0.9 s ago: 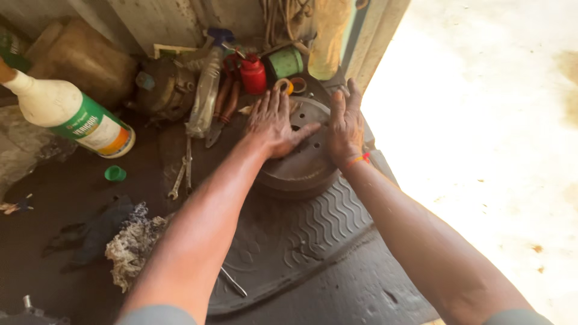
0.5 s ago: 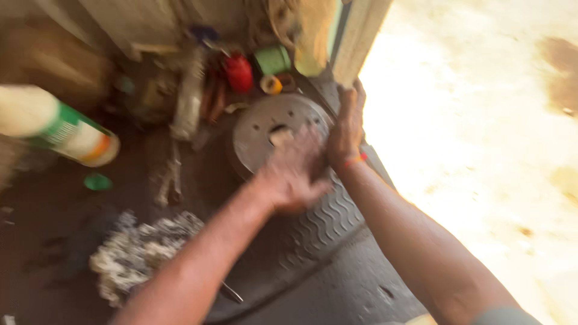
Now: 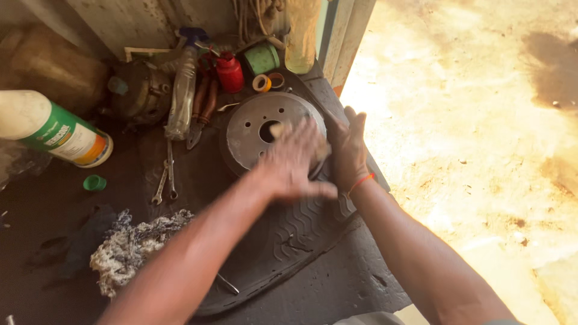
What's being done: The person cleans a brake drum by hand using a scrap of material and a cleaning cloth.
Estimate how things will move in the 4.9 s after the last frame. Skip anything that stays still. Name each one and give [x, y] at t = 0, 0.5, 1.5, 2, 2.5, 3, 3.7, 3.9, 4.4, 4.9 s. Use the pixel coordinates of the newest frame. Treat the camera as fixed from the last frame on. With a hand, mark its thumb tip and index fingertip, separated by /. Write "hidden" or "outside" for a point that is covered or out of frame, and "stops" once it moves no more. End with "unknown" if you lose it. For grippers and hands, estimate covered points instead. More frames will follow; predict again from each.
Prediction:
round metal brake drum: [274, 137] [266, 144] [272, 141] [268, 144] [272, 144] [272, 141] [277, 138] [276, 137] [265, 162] [261, 164]
tan scrap of sandpaper: [296, 138] [291, 150] [275, 148] [296, 120] [310, 118] [232, 136] [227, 148] [225, 151] [221, 160] [223, 154]
left hand: [329, 198]/[314, 133] [333, 201]/[310, 136] [334, 196]/[296, 130] [340, 178]/[320, 113] [333, 136]/[302, 116] [265, 150]/[224, 119] [282, 105]/[239, 96] [280, 98]/[247, 97] [265, 170]/[205, 151] [268, 122]/[227, 104]
right hand: [360, 119]/[334, 107] [357, 120]/[322, 114] [343, 116]/[326, 111] [365, 116]/[335, 108] [372, 117]/[344, 110] [331, 126]/[324, 110] [313, 130]/[327, 103] [312, 131]/[328, 104] [287, 131]/[288, 110] [276, 111]/[282, 115]

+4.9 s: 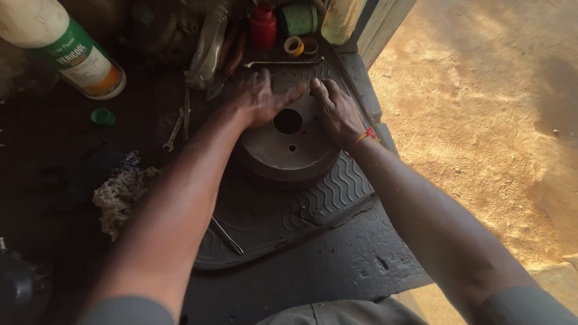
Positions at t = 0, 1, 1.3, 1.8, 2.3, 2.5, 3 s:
round metal brake drum: [288, 134] [294, 140] [291, 136] [289, 139] [320, 129] [320, 135] [316, 142]
tan scrap of sandpaper: [253, 117] [259, 105] [248, 138] [262, 122] [275, 108] [275, 117] [274, 139]
left hand: [304, 92]/[261, 67] [291, 126]/[261, 91] [289, 169]/[235, 127] [292, 98]/[256, 77] [307, 132]/[269, 102] [304, 97]/[279, 86] [305, 169]/[260, 130]
right hand: [316, 82]/[317, 88] [313, 98]/[332, 80] [290, 131]/[329, 99] [295, 133]/[323, 94] [320, 116]/[335, 70] [325, 120]/[337, 77] [316, 128]/[315, 88]

